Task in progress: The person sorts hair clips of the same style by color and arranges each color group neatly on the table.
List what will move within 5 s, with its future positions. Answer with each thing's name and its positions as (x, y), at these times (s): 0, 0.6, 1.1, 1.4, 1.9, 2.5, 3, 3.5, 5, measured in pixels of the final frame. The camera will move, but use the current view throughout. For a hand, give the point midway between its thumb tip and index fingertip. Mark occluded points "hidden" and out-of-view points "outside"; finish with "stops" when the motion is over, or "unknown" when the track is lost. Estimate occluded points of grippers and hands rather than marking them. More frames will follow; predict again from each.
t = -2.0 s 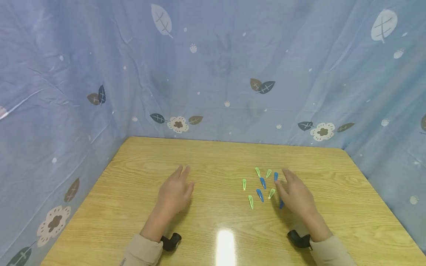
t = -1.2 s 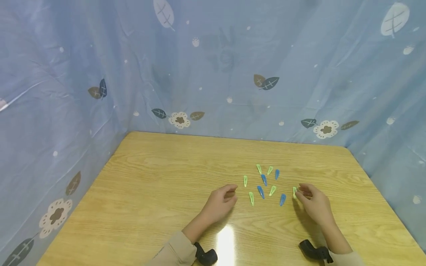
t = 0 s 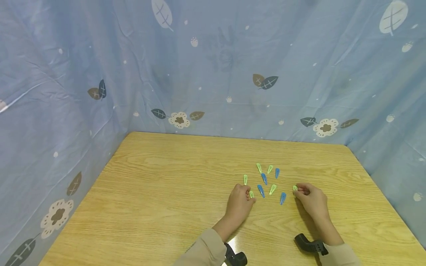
light green snap hair clip: (252, 195) (250, 194) (249, 194) (233, 184) (206, 168) stops
light green snap hair clip: (295, 190) (295, 190) (295, 190) (295, 190) (295, 189) (295, 190) (295, 190) (295, 190) (234, 168)
left hand: (254, 197) (251, 196) (250, 195) (235, 186) (207, 170) stops
right hand: (299, 191) (298, 191) (298, 192) (298, 191) (298, 191) (298, 191) (299, 191) (299, 190) (237, 166)

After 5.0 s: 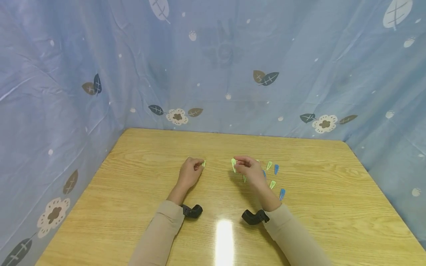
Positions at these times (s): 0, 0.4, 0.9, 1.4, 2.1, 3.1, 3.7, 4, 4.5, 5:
light green snap hair clip: (234, 165) (215, 164) (207, 165) stops
right hand: (236, 163) (216, 162) (209, 163) (209, 164) (210, 163) (248, 172) (249, 174) (247, 175) (247, 174) (244, 171)

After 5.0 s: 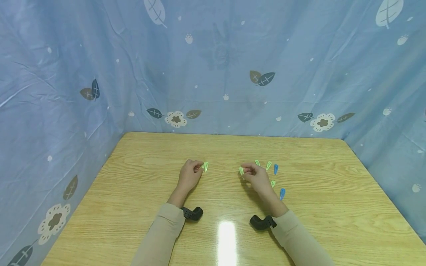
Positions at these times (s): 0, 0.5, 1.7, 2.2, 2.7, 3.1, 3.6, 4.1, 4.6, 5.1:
light green snap hair clip: (241, 171) (235, 171) (211, 165) stops
right hand: (243, 172) (236, 170) (212, 165) (212, 166) (212, 165) (212, 166) (212, 165) (219, 168) (239, 174) (266, 178)

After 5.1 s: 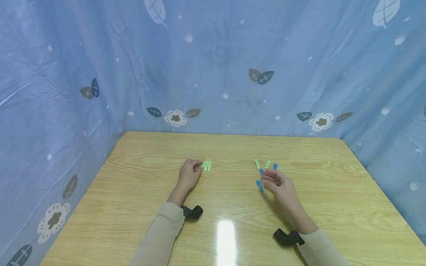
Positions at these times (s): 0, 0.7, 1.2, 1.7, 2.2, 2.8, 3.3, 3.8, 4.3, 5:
light green snap hair clip: (271, 184) (271, 184) (272, 183) (271, 181) (270, 176) (265, 173) (245, 169) (223, 166) (215, 165) (213, 165)
right hand: (266, 177) (277, 181) (274, 182) (274, 182) (273, 177) (267, 172) (246, 168) (224, 165) (216, 164) (215, 165)

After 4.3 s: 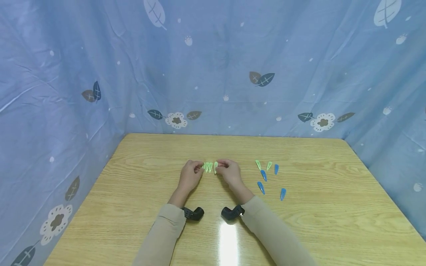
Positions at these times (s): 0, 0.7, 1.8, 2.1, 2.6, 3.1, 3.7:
right hand: (217, 166) (216, 166) (217, 166) (221, 165) (242, 162) (265, 163) (274, 164)

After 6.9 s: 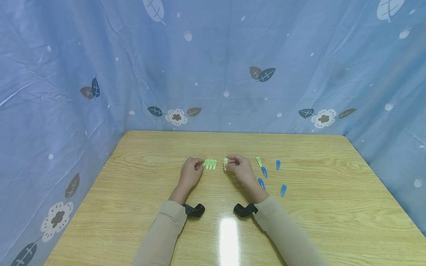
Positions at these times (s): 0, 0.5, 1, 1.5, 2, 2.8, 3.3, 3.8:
right hand: (227, 162) (220, 164) (220, 164) (220, 164) (234, 158) (263, 152) (263, 157) (261, 160)

